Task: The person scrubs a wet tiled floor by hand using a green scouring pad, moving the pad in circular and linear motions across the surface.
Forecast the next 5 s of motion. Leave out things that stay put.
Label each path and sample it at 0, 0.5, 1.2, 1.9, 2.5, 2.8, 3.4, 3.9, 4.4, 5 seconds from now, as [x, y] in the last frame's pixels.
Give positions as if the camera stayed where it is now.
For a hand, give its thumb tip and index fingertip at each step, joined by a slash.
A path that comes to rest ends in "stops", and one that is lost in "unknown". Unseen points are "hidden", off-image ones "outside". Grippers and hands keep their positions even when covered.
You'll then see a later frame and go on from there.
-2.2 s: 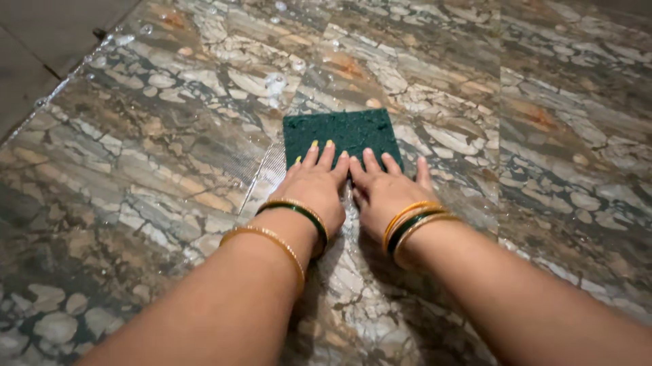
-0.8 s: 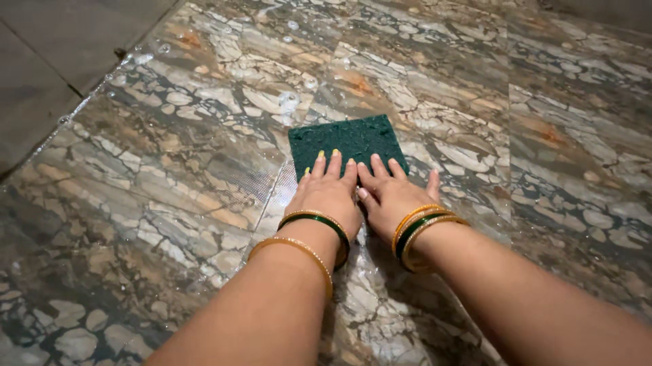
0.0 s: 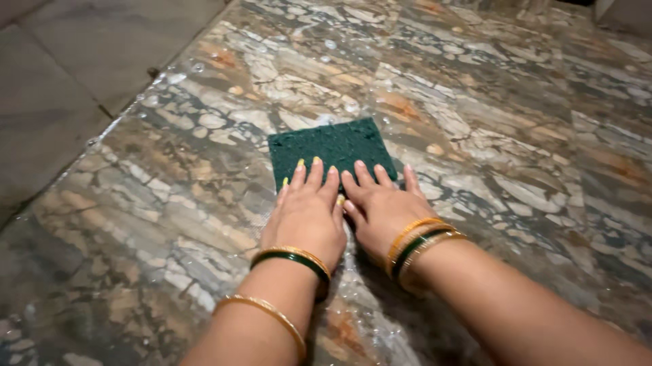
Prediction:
green scouring pad: [330, 156] [259, 206] [104, 256] [87, 224] [151, 170] [151, 147] [177, 148] [240, 167] [275, 172] [306, 139]
left hand: [339, 202]/[330, 169] [272, 269]/[261, 223] [118, 327]/[112, 286] [118, 270]/[100, 237] [168, 221]/[158, 181] [178, 185]/[168, 154] [183, 180]/[178, 149] [259, 202]/[236, 163] [291, 212]/[279, 173] [316, 184]/[317, 145]
right hand: [350, 205]/[343, 171] [298, 262]/[281, 224] [165, 320]/[145, 279] [154, 278]/[129, 238] [199, 224]/[184, 185] [190, 201]/[172, 157] [204, 190]/[194, 160] [261, 204]/[258, 169] [298, 220]/[290, 178] [322, 179]/[318, 149]

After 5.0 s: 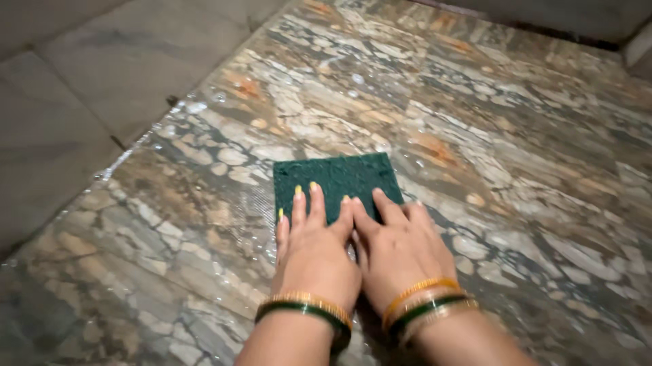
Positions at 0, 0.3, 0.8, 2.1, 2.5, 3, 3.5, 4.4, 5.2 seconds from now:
green scouring pad: [338, 191] [388, 211] [467, 246] [521, 286] [531, 277] [538, 247] outside outside outside
left hand: [348, 242]/[349, 197] [381, 253]/[383, 203] [460, 320]/[465, 262] outside/[520, 303] [502, 349]/[529, 289] [500, 301]/[536, 261] outside outside outside
right hand: [357, 239]/[351, 202] [417, 226]/[415, 192] [493, 296]/[470, 238] [542, 335]/[513, 280] [532, 315]/[525, 265] [534, 292]/[539, 250] outside outside unknown

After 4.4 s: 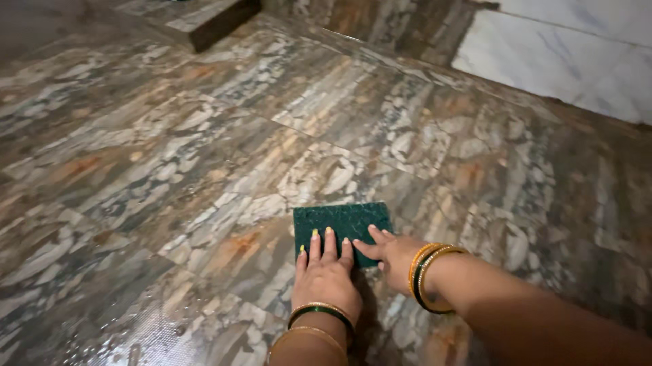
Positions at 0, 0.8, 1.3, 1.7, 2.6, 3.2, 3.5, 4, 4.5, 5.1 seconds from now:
green scouring pad: [343, 235] [373, 226] [440, 233] [569, 263] outside outside outside outside outside outside
left hand: [347, 280]/[344, 240] [370, 263]/[378, 229] [443, 279]/[445, 243] [571, 306]/[571, 279] outside outside outside outside outside outside
right hand: [386, 268]/[357, 244] [416, 295]/[389, 240] [484, 295]/[454, 249] [610, 326]/[585, 283] outside outside outside outside outside outside

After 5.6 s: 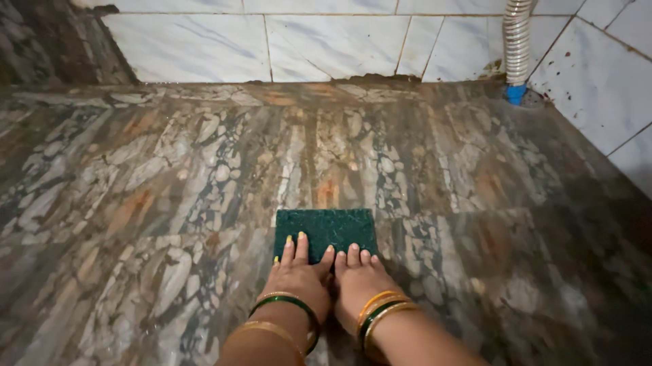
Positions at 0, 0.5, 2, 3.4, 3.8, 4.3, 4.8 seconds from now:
green scouring pad: [325, 238] [318, 221] [465, 132] [490, 117] [497, 130] [492, 124] [465, 102]
left hand: [334, 278]/[331, 248] [322, 256]/[326, 232] [465, 176]/[462, 158] [504, 157]/[493, 127] [497, 156]/[487, 147] [498, 146]/[483, 137] [478, 120]/[464, 110]
right hand: [343, 285]/[344, 250] [332, 264]/[337, 236] [495, 157]/[482, 141] [510, 139]/[501, 127] [524, 161]/[514, 144] [517, 147]/[505, 137] [489, 126]/[474, 118]

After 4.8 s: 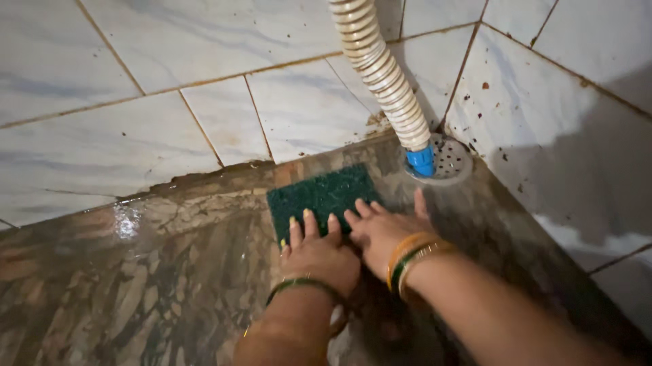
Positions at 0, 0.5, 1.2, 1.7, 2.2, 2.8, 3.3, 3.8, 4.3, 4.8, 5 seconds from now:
green scouring pad: [325, 205] [389, 195] [470, 213] [471, 212] [470, 261] [240, 224] [209, 324] outside outside outside outside
left hand: [344, 243]/[331, 213] [420, 236]/[398, 203] [491, 272]/[473, 223] [491, 263]/[474, 220] [475, 345]/[465, 285] [235, 273]/[242, 241] outside/[218, 338] outside outside outside outside
right hand: [368, 244]/[352, 221] [435, 235]/[430, 209] [502, 278]/[484, 243] [493, 277]/[481, 235] [481, 313]/[485, 321] [264, 264]/[251, 234] outside/[212, 334] outside outside outside outside

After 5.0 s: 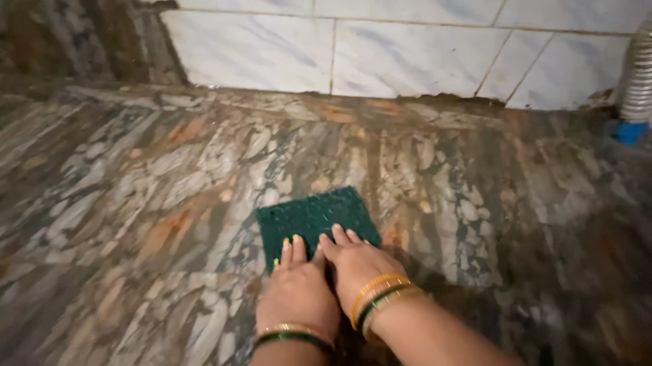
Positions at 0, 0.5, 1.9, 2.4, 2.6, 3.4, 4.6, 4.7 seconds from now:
green scouring pad: [316, 227] [284, 197] [349, 126] [353, 141] [349, 130] [238, 122] [348, 110] [313, 118]
left hand: [318, 272]/[320, 239] [282, 232]/[274, 208] [359, 151]/[347, 125] [356, 163]/[346, 146] [348, 154]/[341, 133] [245, 141]/[235, 129] [347, 132]/[344, 113] [310, 145]/[308, 123]
right hand: [339, 264]/[326, 236] [295, 227]/[294, 209] [362, 143]/[355, 139] [377, 169]/[360, 159] [367, 159]/[352, 144] [251, 145]/[241, 126] [371, 139]/[352, 123] [338, 147]/[317, 132]

